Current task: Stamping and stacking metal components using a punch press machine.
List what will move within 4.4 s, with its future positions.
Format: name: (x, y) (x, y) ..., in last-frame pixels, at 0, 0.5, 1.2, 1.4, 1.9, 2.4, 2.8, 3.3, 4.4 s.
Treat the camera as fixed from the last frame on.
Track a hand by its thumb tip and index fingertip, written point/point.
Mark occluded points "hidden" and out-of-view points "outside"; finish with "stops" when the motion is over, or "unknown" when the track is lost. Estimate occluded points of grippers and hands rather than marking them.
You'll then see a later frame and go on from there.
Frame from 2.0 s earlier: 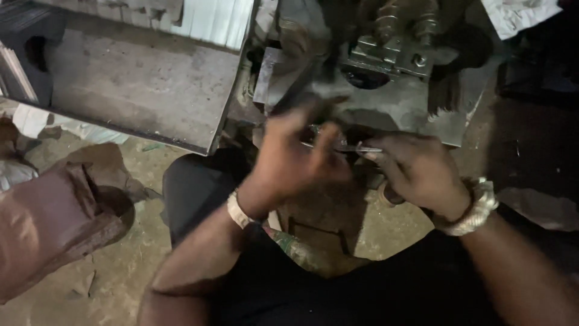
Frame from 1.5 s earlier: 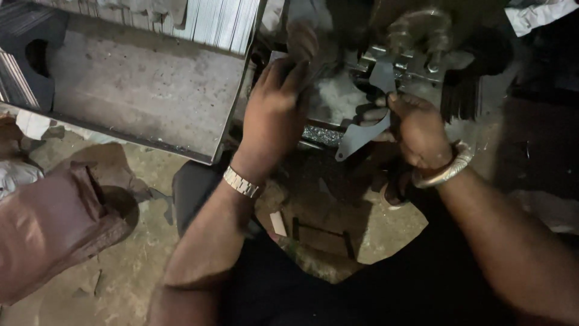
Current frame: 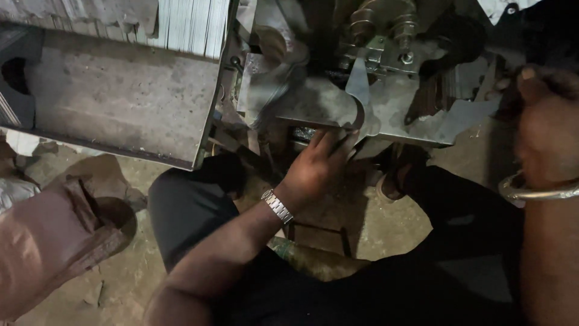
stack of stamped metal plates: (440, 92) (440, 92) (440, 92) (440, 92) (440, 92) (440, 92) (440, 92) (440, 92) (465, 83)
notched flat metal plate: (479, 101) (479, 90) (479, 73) (479, 73) (479, 73) (479, 73) hidden hidden hidden
notched flat metal plate: (366, 109) (365, 101) (370, 102) (347, 130) (361, 104) (369, 101) (494, 110) hidden hidden
left hand: (339, 163)/(355, 134) (348, 146)/(360, 114) (349, 153)/(359, 123) (346, 159)/(345, 126) (270, 106)/(272, 98) (325, 150)/(326, 146) (372, 187)/(374, 179) (405, 192)/(402, 179) (532, 71)/(522, 46)
right hand: (529, 78)/(523, 89) (529, 63)/(540, 67) (420, 108)/(416, 81) (364, 156)/(356, 134) (370, 89)/(361, 103) (377, 92)/(369, 99) (527, 76)/(523, 72) outside (545, 38)/(506, 59)

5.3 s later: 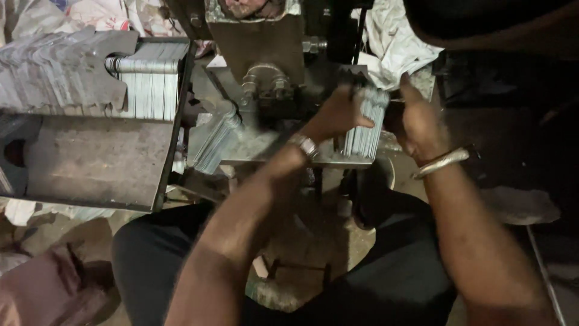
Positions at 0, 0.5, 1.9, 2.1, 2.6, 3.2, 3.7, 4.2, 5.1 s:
stack of stamped metal plates: (365, 122) (350, 121) (345, 120) (344, 122) (347, 120) stops
left hand: (373, 130)/(368, 98) (345, 110)/(339, 83) (340, 90)/(338, 83) (339, 89)/(341, 85) (339, 87)/(338, 86) (342, 95)/(336, 84) (337, 107)/(341, 85) (338, 101)/(341, 85) (313, 82)/(328, 79)
right hand: (412, 74)/(400, 86) (373, 96)/(368, 89) (345, 108)/(359, 82) (342, 107)/(353, 88) (340, 103)/(346, 83) (334, 105)/(343, 85) (333, 106)/(339, 86) (343, 99)/(343, 88) (315, 104)/(359, 91)

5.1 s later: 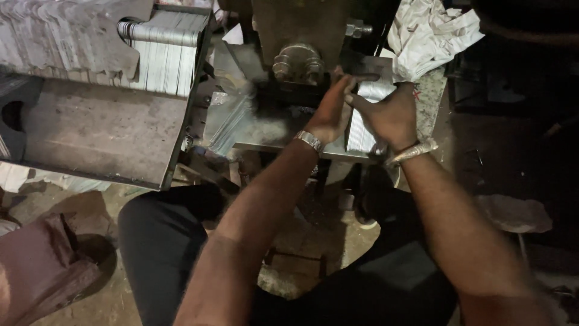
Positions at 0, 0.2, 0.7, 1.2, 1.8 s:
stack of stamped metal plates: (368, 116) (368, 116) (368, 117) (365, 112) (367, 143)
left hand: (344, 77)/(358, 75) (353, 77)/(362, 73) (351, 78)/(349, 71) (332, 137)/(318, 110) (296, 250)/(303, 244)
right hand: (347, 100)/(392, 91) (350, 102)/(393, 87) (350, 102)/(382, 107) (349, 105)/(394, 99) (356, 116)/(399, 115)

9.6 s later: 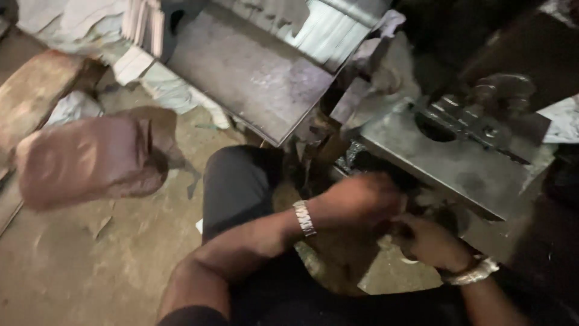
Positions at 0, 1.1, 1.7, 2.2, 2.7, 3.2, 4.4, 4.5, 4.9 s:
notched flat metal plate: hidden (332, 157) (338, 149) (339, 151) (348, 169) (341, 149) (412, 116) (413, 119) (406, 123)
left hand: (386, 217)/(395, 208) (332, 187)/(342, 163) (337, 187)/(345, 160) (344, 185)/(347, 160) (304, 168)/(297, 140) (279, 141)/(274, 121) (341, 182)/(342, 158) stops
right hand: (392, 237)/(394, 219) (355, 245)/(346, 219) (371, 174)/(372, 160) (365, 164)/(355, 145) (360, 171)/(360, 171) (354, 131)/(347, 146) (429, 113)/(435, 110) (425, 107)/(430, 104) (388, 146)/(376, 121)

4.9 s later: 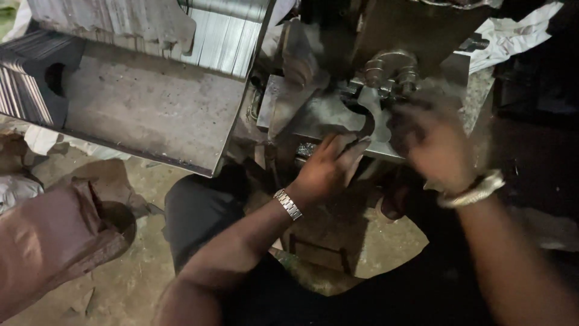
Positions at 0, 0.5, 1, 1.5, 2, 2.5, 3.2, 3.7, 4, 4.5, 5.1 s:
notched flat metal plate: (377, 125) (371, 146) (368, 126) (371, 134) (457, 114) (439, 103) (436, 109) (436, 109) (436, 109) (436, 109) hidden
notched flat metal plate: hidden hidden hidden (341, 139) (370, 116) (369, 113) (362, 119) (363, 131) (365, 122) (365, 124) (449, 98)
notched flat metal plate: hidden hidden hidden hidden hidden hidden hidden hidden hidden (334, 131) (378, 112)
left hand: (358, 163)/(367, 139) (304, 116)/(299, 90) (298, 107)/(299, 81) (339, 161)/(345, 139) (342, 165)/(359, 139) (344, 158)/(357, 131) (354, 163)/(357, 140) (292, 112)/(287, 85) (296, 108)/(292, 81) (328, 155)/(339, 131) (353, 160)/(363, 134)
right hand: (415, 133)/(408, 103) (377, 136)/(374, 137) (379, 107)/(373, 121) (388, 124)/(380, 129) (475, 113)/(474, 119) (451, 89)/(466, 86) (365, 159)/(358, 133) (373, 117)/(372, 134) (373, 104)/(365, 119) (378, 114)/(373, 125) (467, 95)/(471, 89)

